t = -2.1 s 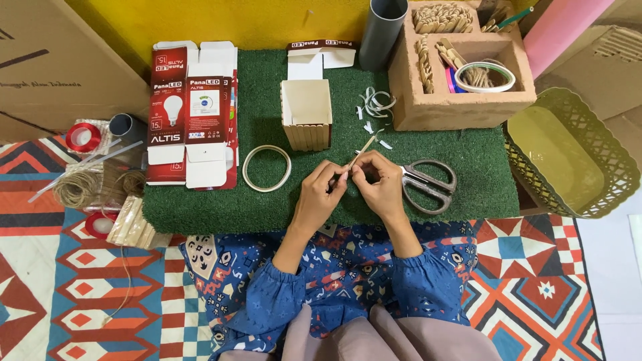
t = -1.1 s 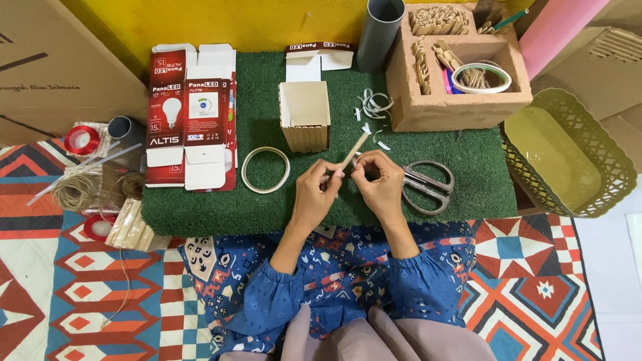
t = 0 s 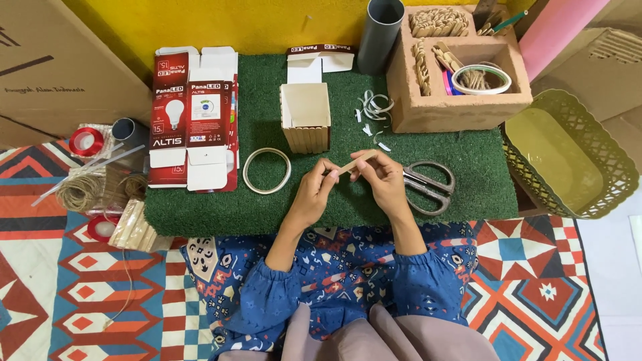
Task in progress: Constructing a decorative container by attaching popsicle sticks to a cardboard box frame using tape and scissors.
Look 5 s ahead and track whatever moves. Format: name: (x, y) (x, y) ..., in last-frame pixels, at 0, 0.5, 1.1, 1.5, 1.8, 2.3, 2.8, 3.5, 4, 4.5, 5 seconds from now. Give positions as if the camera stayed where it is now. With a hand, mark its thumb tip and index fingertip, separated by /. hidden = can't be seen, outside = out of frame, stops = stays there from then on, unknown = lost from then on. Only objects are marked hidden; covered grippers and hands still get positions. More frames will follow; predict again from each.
wooden popsicle stick: (356, 162) (357, 156) (357, 140) (354, 137) (340, 141) (330, 146) stops
red bulb box covered with popsicle sticks: (306, 118) (306, 118) (311, 114) (328, 132) (329, 137) stops
left hand: (334, 172)/(339, 176) (323, 167)/(317, 152) (333, 142)/(290, 88) (323, 134)/(323, 120) (334, 153)/(325, 124) (334, 152)/(322, 116) stops
right hand: (359, 162)/(353, 157) (356, 160)/(354, 151) (353, 143)/(355, 134) (353, 141)/(350, 124) (342, 146)/(342, 134) (333, 149)/(334, 144) (333, 150)/(334, 146) (332, 150)/(334, 148) (334, 151)/(335, 147) (333, 148)/(335, 146) (337, 145)/(341, 99)

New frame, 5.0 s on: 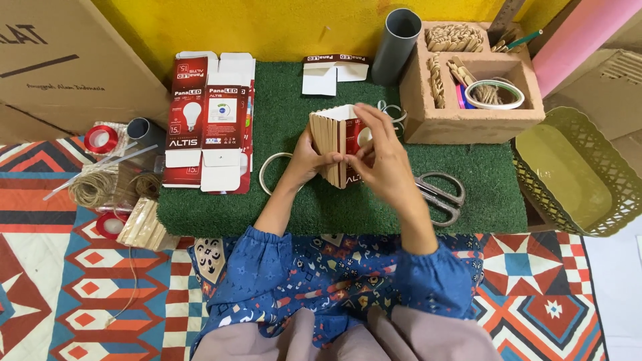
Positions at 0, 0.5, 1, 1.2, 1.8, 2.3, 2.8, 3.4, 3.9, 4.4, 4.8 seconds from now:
wooden popsicle stick: (342, 152) (336, 141) (333, 136) (332, 136) (326, 141) (325, 142) (327, 144) (295, 128) (288, 116) (303, 119) (303, 120)
red bulb box covered with popsicle sticks: (342, 144) (343, 139) (343, 135) (342, 136) (338, 138) (338, 139) (338, 140) (311, 118) (305, 100) (312, 111) (312, 112)
thin white tape roll: (281, 174) (281, 174) (281, 174) (281, 174) (281, 174) (281, 174) (281, 174) (281, 174) (321, 162) (354, 136) (354, 135)
left hand: (348, 159)/(333, 119) (338, 141)/(317, 117) (326, 141)/(326, 145) (336, 160)/(325, 157) (334, 168)/(325, 131) (333, 169)/(317, 130) (338, 173)/(318, 127) (321, 140)/(293, 102) (321, 131)/(288, 89) (329, 136)/(294, 101) (334, 138)/(293, 112)
right hand: (349, 153)/(356, 108) (345, 143)/(344, 113) (341, 139)/(343, 106) (339, 140)/(341, 107) (334, 119)/(329, 112) (332, 129)/(329, 122) (332, 149)/(328, 119) (304, 204)/(301, 197) (331, 177)/(330, 179) (363, 157)/(360, 150) (317, 151)/(343, 109)

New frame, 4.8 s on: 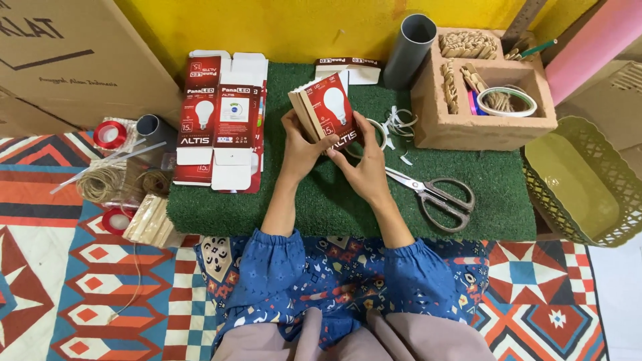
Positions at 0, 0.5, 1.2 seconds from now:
wooden popsicle stick: (315, 120) (343, 137) (360, 145)
red bulb box covered with popsicle sticks: (324, 112) (335, 134) (340, 148)
left hand: (345, 139)/(304, 111) (348, 151)/(312, 123) (345, 153)/(316, 112)
right hand: (329, 151)/(356, 110) (332, 172)/(350, 119) (341, 180)/(360, 148)

